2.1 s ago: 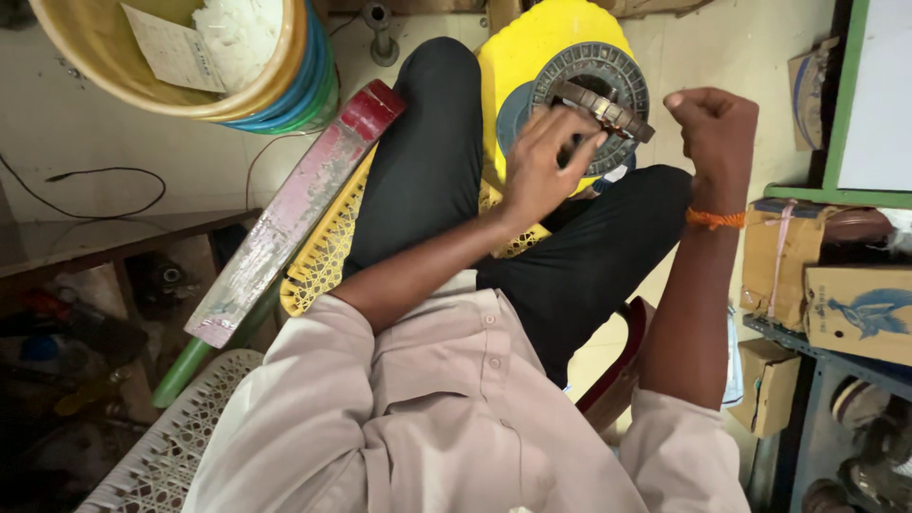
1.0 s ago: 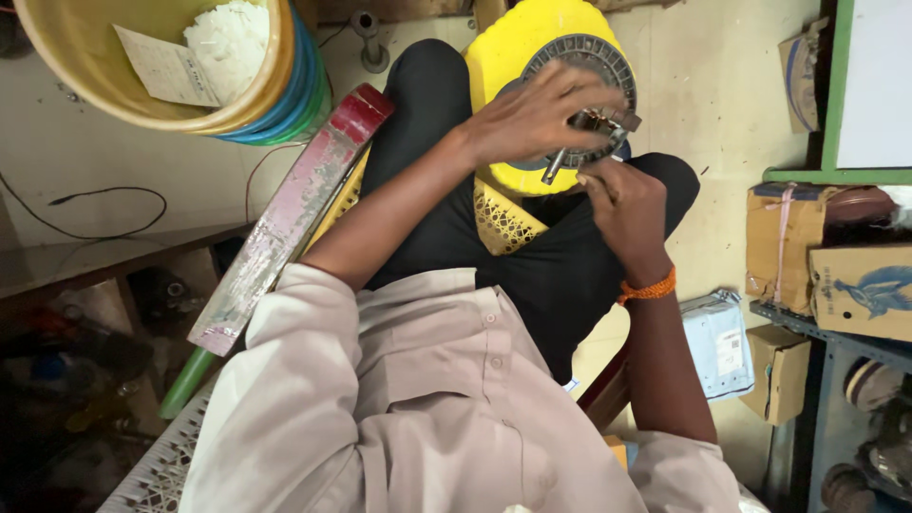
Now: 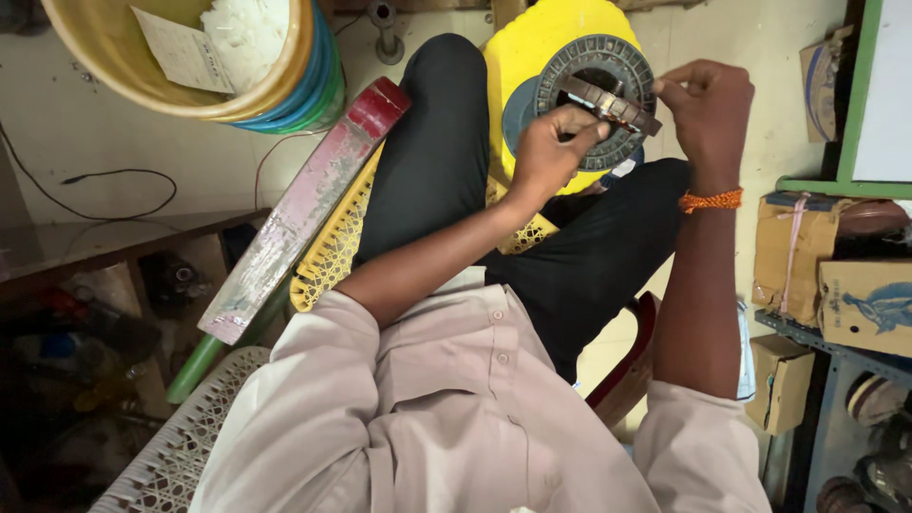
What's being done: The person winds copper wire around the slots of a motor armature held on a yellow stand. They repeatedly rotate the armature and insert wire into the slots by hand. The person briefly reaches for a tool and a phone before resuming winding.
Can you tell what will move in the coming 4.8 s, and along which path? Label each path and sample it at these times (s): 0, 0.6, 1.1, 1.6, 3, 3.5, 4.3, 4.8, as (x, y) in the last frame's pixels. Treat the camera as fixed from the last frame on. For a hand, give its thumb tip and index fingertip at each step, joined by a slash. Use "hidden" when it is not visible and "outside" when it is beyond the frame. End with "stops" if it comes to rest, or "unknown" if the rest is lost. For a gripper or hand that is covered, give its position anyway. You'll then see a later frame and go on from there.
left hand: (608, 126)/(602, 129) (612, 136)/(672, 59) (610, 130)/(664, 64) (585, 149)/(583, 144) (613, 131)/(684, 52) (606, 125)/(674, 81) (592, 132)/(590, 129) (605, 132)/(598, 124)
right hand: (660, 84)/(668, 83) (696, 121)/(693, 123) (607, 175)/(609, 176) (632, 179)/(639, 171) (665, 128)/(663, 126) (599, 174)/(606, 174) (633, 84)/(638, 81) (660, 99)/(659, 99)

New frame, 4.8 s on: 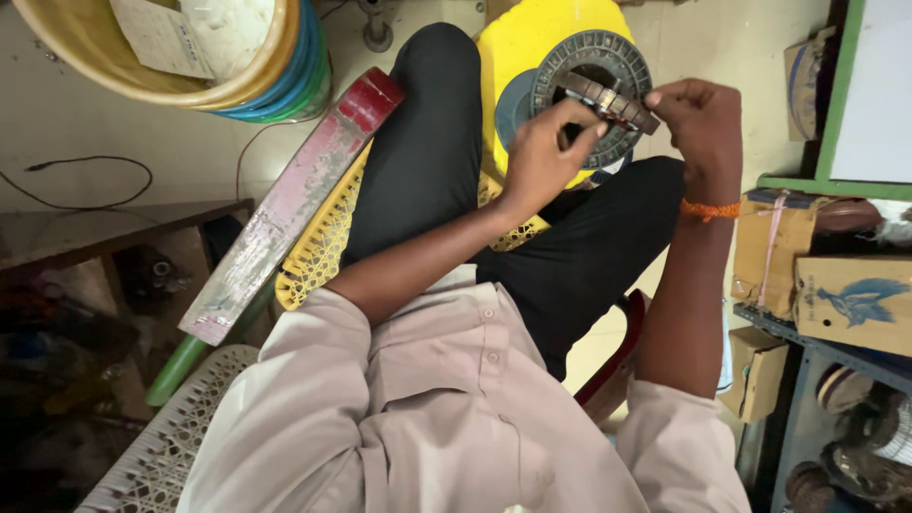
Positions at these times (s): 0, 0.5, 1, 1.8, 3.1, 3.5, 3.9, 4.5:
left hand: (597, 131)/(591, 122) (605, 130)/(659, 58) (604, 124)/(657, 68) (589, 149)/(593, 139) (599, 130)/(598, 114) (596, 123)/(649, 73) (603, 121)/(639, 95) (597, 135)/(626, 103)
right hand: (652, 98)/(651, 97) (673, 128)/(670, 124) (617, 164)/(615, 157) (640, 162)/(644, 158) (675, 112)/(674, 112) (701, 121)/(694, 124) (694, 130)/(687, 125) (648, 157)/(643, 149)

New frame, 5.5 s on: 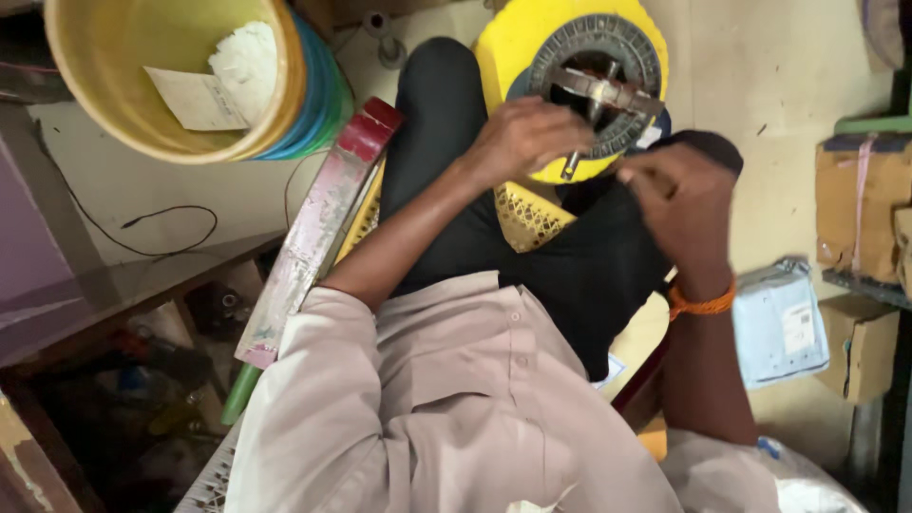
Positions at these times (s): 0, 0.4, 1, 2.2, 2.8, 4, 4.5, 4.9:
left hand: (576, 141)/(588, 143) (585, 118)/(590, 111) (601, 115)/(594, 111) (620, 109)/(655, 59) (572, 141)/(590, 129) (612, 128)/(634, 86) (611, 120)/(675, 27) (617, 112)/(659, 70)
right hand: (628, 168)/(632, 162) (646, 60)/(644, 60) (688, 68)/(689, 71) (610, 158)/(604, 145) (623, 178)/(622, 168) (690, 86)/(693, 86) (667, 112)/(666, 108) (608, 150)/(614, 144)

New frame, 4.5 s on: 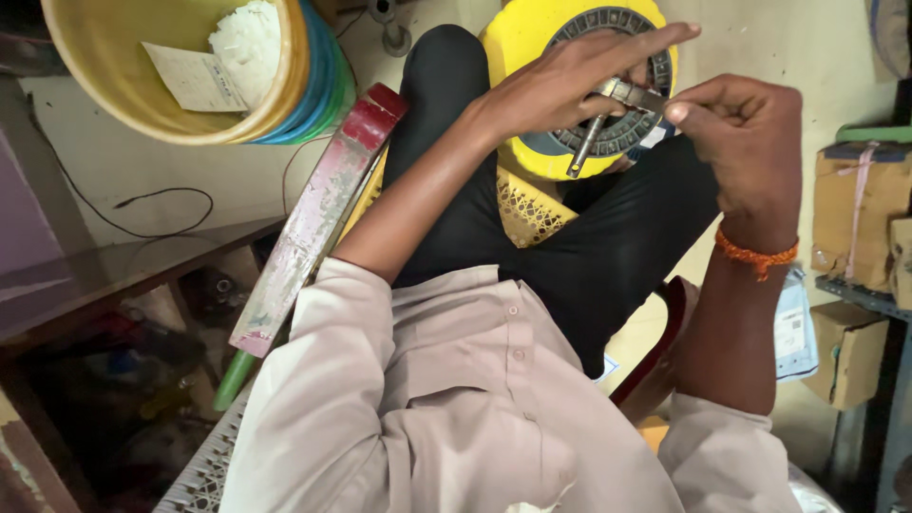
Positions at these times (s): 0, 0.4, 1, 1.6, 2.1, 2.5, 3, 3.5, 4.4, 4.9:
left hand: (619, 117)/(689, 24) (624, 109)/(670, 68) (596, 144)/(592, 131) (610, 107)/(603, 103) (622, 117)/(673, 47) (620, 114)/(678, 35) (596, 129)/(601, 126) (604, 108)/(598, 112) (621, 119)/(675, 43) (604, 123)/(627, 124)
right hand: (675, 111)/(675, 107) (614, 147)/(620, 142) (643, 150)/(648, 151) (664, 61)/(667, 56) (734, 90)/(729, 94) (645, 140)/(644, 134) (616, 182)/(621, 172) (643, 54)/(645, 52) (677, 109)/(672, 105) (614, 166)/(617, 157)

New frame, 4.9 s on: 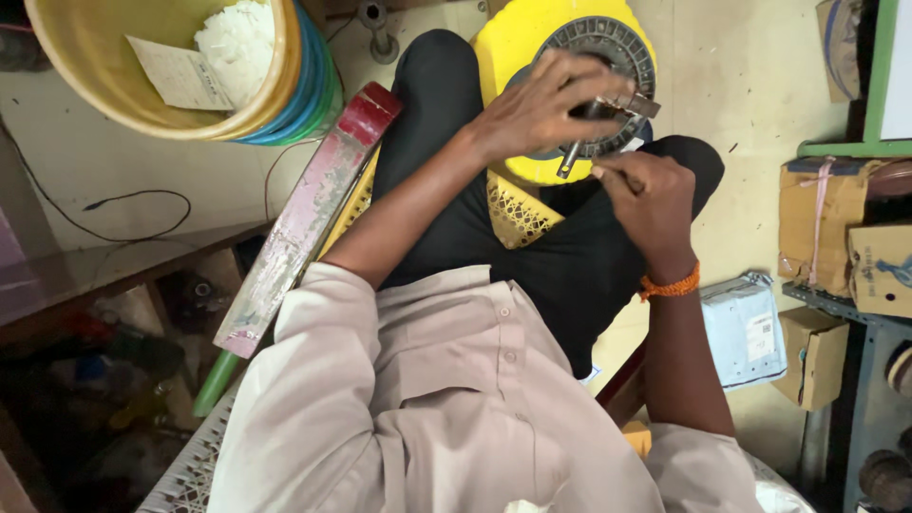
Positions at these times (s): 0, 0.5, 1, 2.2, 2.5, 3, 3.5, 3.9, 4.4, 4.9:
left hand: (592, 128)/(614, 128) (586, 125)/(580, 121) (588, 107)/(583, 120) (601, 116)/(646, 98) (605, 103)/(651, 64) (599, 108)/(654, 45) (602, 111)/(661, 45) (578, 134)/(591, 131) (590, 117)/(587, 120) (607, 110)/(600, 109)
right hand: (601, 170)/(604, 161) (659, 93)/(665, 91) (642, 54)/(647, 49) (622, 152)/(623, 146) (620, 147)/(621, 141) (641, 142)/(639, 136) (603, 164)/(600, 156) (606, 176)/(608, 166) (628, 65)/(634, 68) (666, 70)/(671, 71)

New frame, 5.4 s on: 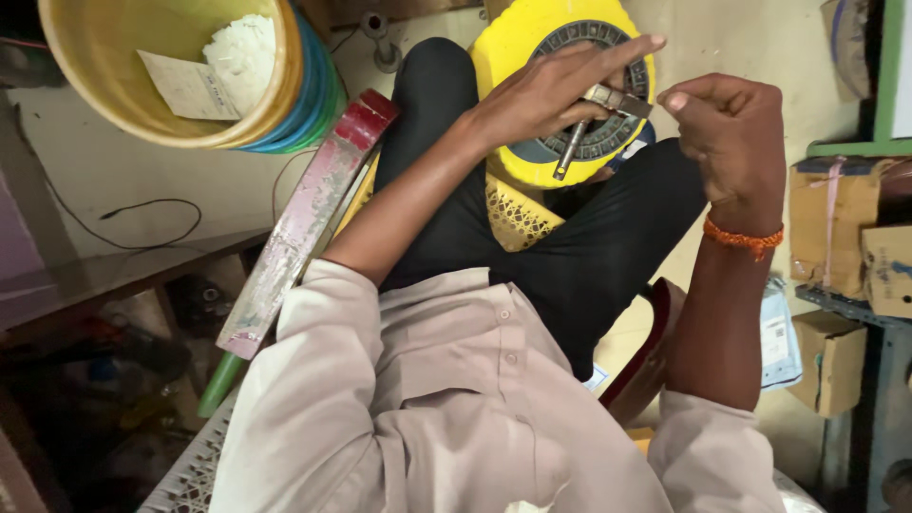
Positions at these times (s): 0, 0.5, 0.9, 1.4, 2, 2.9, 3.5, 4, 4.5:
left hand: (601, 121)/(656, 40) (600, 114)/(645, 91) (578, 139)/(580, 130) (593, 123)/(596, 123) (591, 115)/(586, 111) (604, 114)/(657, 26) (576, 148)/(580, 138) (591, 116)/(589, 125) (599, 114)/(598, 96)
right hand: (672, 100)/(665, 98) (595, 150)/(597, 147) (623, 162)/(631, 157) (623, 59)/(628, 55) (652, 74)/(655, 68) (622, 151)/(622, 146) (631, 156)/(638, 149) (628, 66)/(633, 62) (666, 79)/(670, 78)

